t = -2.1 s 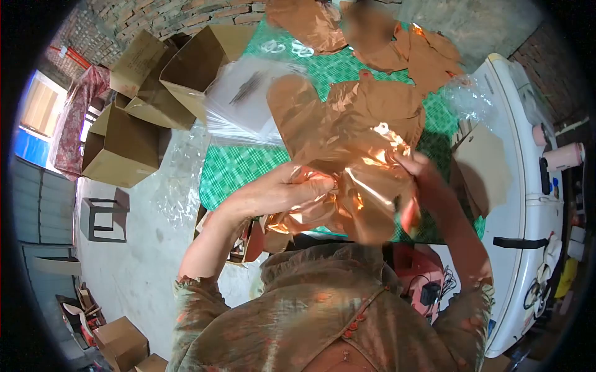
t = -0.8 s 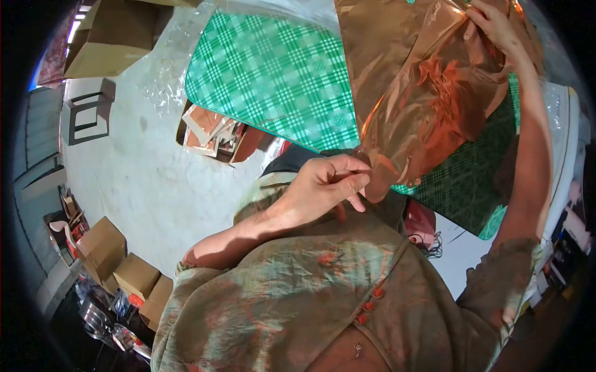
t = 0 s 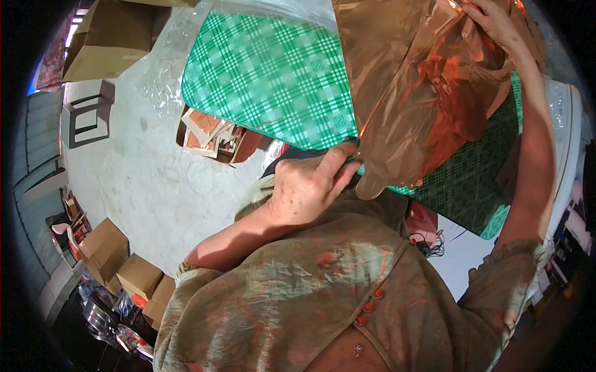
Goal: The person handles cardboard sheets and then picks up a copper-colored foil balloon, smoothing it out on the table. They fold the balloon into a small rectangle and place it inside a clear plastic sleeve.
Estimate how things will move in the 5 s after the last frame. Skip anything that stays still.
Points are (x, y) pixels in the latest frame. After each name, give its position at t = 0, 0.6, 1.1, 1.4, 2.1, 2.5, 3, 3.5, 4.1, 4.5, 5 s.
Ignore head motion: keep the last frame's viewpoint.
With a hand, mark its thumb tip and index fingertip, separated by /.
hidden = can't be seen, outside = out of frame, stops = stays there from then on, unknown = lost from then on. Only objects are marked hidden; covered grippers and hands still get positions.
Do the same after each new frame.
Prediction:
copper foil balloon: (419, 84) (420, 72) (423, 69) (422, 68) (431, 78) (438, 79) (434, 83) (430, 79) (432, 80) (436, 81) (437, 78)
left hand: (351, 166)/(351, 147) (355, 165)/(354, 150) (356, 165)/(355, 150) (356, 165)/(355, 150) (354, 167)/(353, 153) (368, 101)/(386, 75) (372, 96)/(385, 73) (367, 108)/(386, 94) (361, 109)/(391, 98) stops
right hand: (467, 8)/(470, 10) (464, 6)/(466, 6) (458, 0)/(459, 0) outside (439, 26)/(430, 7) (440, 27)/(433, 9) (440, 39)/(436, 21) (421, 138)/(427, 105) (404, 166)/(413, 128) (401, 166)/(413, 128) (398, 166)/(412, 128)

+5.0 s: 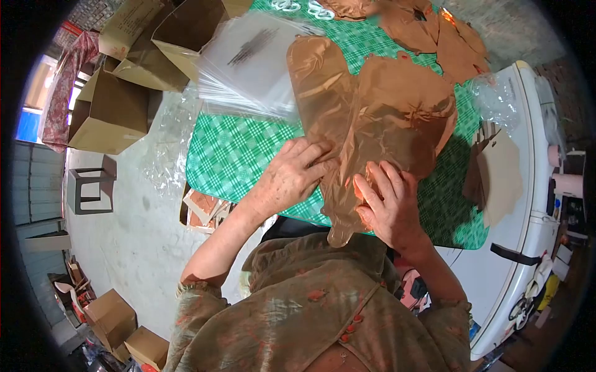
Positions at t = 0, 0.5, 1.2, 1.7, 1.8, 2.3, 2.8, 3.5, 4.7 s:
left hand: (318, 176)/(338, 161) (320, 175)/(337, 161) (319, 176)/(337, 162) (325, 178)/(333, 160) (325, 179)/(334, 160) (324, 183)/(336, 157) (326, 183)/(335, 159) (326, 185)/(337, 159) (303, 131)/(302, 125)
right hand: (361, 212)/(360, 179) (361, 211)/(360, 180) (364, 206)/(360, 176) (364, 207)/(360, 176) (362, 208)/(358, 177) (355, 211)/(349, 181) (358, 183)/(369, 139) unknown

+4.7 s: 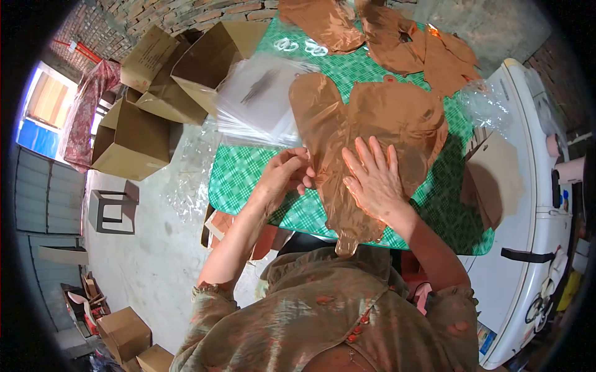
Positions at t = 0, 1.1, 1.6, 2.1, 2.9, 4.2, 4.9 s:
copper foil balloon: (367, 149) (387, 154) (387, 151) (388, 150) (387, 154) (383, 160) (384, 160)
left hand: (304, 156)/(304, 152) (363, 161)/(365, 152) (351, 130)/(359, 117) (373, 129)/(376, 109) (372, 135)/(376, 112) (372, 160)/(370, 125) (377, 150)/(375, 110)
right hand: (349, 179)/(348, 150) (348, 180)/(353, 161) (349, 184)/(359, 160) (348, 182)/(356, 156) (352, 181)/(358, 152) (361, 116)/(363, 92) (359, 123)/(362, 94)

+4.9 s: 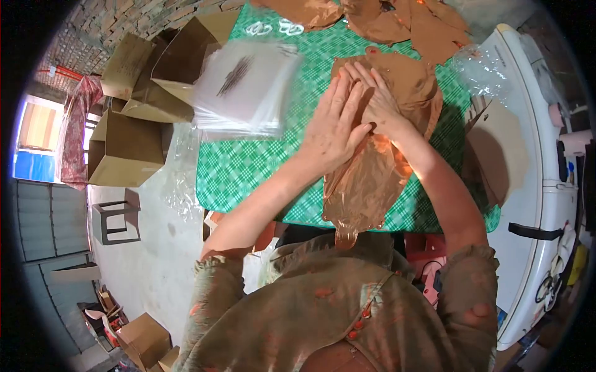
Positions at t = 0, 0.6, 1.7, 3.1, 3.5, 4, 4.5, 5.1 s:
copper foil balloon: (375, 138) (379, 137) (366, 141) (362, 145) (363, 144) (362, 143) stops
left hand: (365, 128)/(358, 84) (379, 137)/(373, 96) (369, 132)/(372, 103) (362, 137)/(360, 105) (368, 138)/(366, 105) (366, 132)/(371, 102) (366, 131)/(371, 104) (363, 138)/(370, 104)
right hand: (344, 100)/(344, 69) (367, 87)/(367, 64) (406, 58)/(404, 66) (388, 138)/(392, 110) (385, 154)/(389, 123) (377, 172)/(379, 138) (377, 171)/(380, 138) (386, 130)/(396, 100)

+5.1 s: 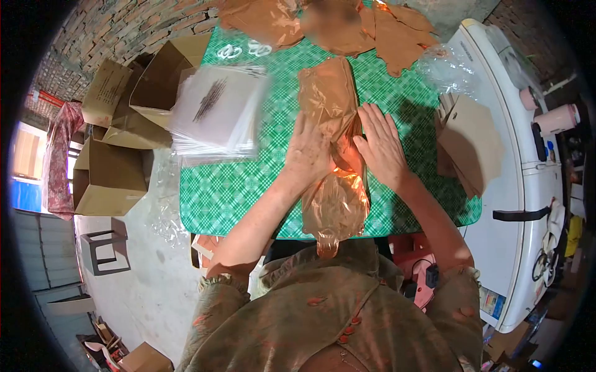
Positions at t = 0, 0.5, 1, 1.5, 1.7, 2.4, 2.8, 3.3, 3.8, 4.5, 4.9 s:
left hand: (335, 150)/(339, 116) (344, 158)/(336, 114) (342, 154)/(333, 115) (345, 159)/(336, 117) (344, 157)/(337, 116) (332, 144)/(329, 113) (314, 122)/(306, 90) (322, 131)/(329, 100) (341, 137)/(335, 106) (344, 141)/(342, 115) (345, 141)/(345, 114)
right hand: (356, 140)/(363, 110) (344, 133)/(354, 100) (346, 123)/(356, 94) (346, 116)/(353, 88) (334, 119)/(340, 90) (325, 118)/(334, 90) (327, 119)/(334, 92) (330, 121)/(334, 93) (341, 109)/(348, 84) (339, 114)/(342, 92) (343, 95)/(350, 74)

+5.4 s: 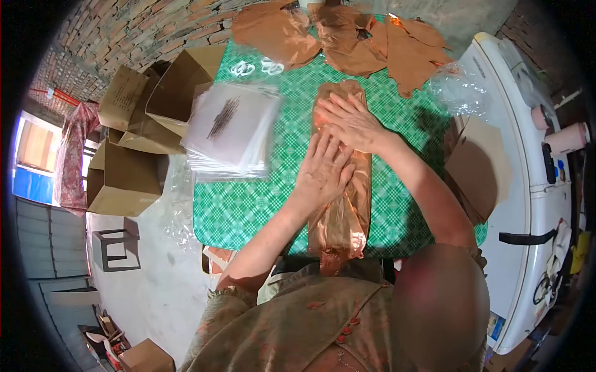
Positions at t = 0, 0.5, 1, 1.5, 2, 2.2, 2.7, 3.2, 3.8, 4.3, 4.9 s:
right hand: (332, 122)/(324, 101) (348, 98)/(347, 75) (363, 156)/(362, 128) (363, 110)/(365, 89) (365, 154)/(362, 130) (367, 190)/(365, 163) (358, 276)/(354, 240) (361, 225)/(352, 200) (360, 261)/(353, 239) (349, 258)/(346, 250) (351, 254)/(350, 231)

